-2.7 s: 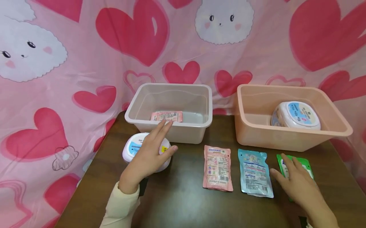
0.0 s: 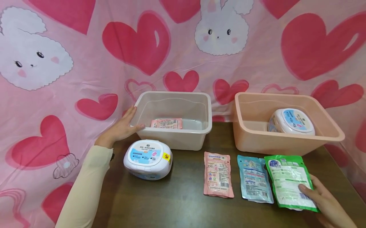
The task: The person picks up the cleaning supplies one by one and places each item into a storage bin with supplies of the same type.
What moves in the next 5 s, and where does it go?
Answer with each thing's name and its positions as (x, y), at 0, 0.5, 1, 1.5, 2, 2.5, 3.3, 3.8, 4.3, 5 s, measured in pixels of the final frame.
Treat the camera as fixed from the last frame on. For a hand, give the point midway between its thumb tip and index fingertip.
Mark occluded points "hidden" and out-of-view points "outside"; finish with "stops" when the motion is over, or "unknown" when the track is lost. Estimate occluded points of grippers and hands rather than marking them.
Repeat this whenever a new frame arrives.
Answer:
green detergent pouch: (291, 182) (284, 177) (264, 159) (236, 135) (208, 114) (193, 107) (189, 111) (186, 124) stops
right hand: (303, 181) (296, 175) (277, 155) (247, 131) (216, 110) (201, 102) (196, 102) (195, 103) (197, 101) (205, 106)

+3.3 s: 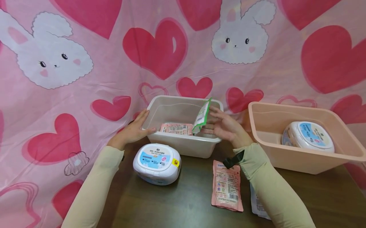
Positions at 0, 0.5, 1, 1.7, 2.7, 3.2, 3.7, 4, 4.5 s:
green detergent pouch: (202, 117) (197, 130) stops
blue detergent pouch: (256, 202) (256, 202) (256, 202) (256, 202) (256, 202) (268, 196) (265, 194) (269, 195) (271, 196)
right hand: (209, 109) (209, 110) (211, 108) (220, 114) (264, 166) (278, 189) stops

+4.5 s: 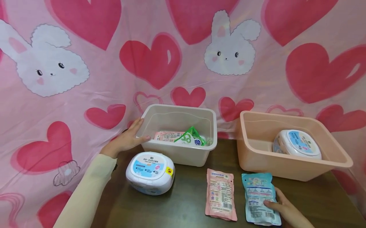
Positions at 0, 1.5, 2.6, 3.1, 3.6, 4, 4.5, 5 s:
blue detergent pouch: (261, 199) (251, 185) (236, 176) (235, 171) (233, 160) (222, 148) (212, 137) (202, 129)
right hand: (270, 194) (260, 180) (244, 170) (245, 163) (242, 153) (230, 143) (221, 132) (209, 124)

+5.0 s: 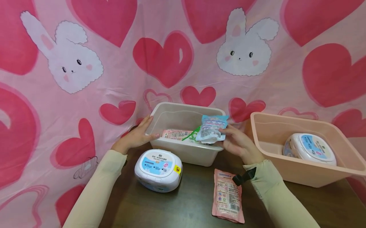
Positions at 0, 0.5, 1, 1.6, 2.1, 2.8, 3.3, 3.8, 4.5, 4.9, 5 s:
blue detergent pouch: (212, 129) (207, 127) (201, 137) stops
pink detergent pouch: (228, 196) (228, 196) (228, 196) (228, 196) (228, 196) (228, 196) (228, 195) (227, 195) (229, 193) (234, 193) (235, 192)
right hand: (220, 124) (214, 122) (214, 119) (220, 127) (232, 158) (247, 183) (248, 182) (242, 182) (233, 189) (241, 186) (242, 185)

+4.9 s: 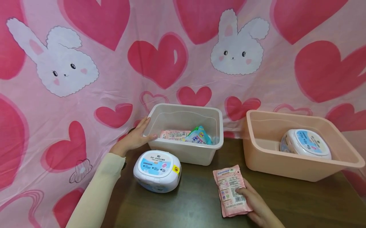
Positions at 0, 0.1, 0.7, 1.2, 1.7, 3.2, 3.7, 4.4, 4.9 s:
pink detergent pouch: (232, 191) (233, 190) (235, 181) (239, 170) (243, 161) (224, 133) (214, 129) (201, 136) (201, 136)
right hand: (239, 184) (240, 182) (242, 178) (246, 168) (250, 158) (229, 129) (219, 123) (218, 119) (220, 120)

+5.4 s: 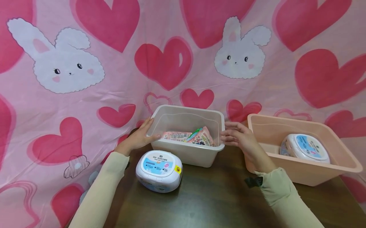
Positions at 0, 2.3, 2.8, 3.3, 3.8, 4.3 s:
white laundry pod box: (159, 171) (159, 171) (159, 171) (160, 172) (165, 177) (172, 179)

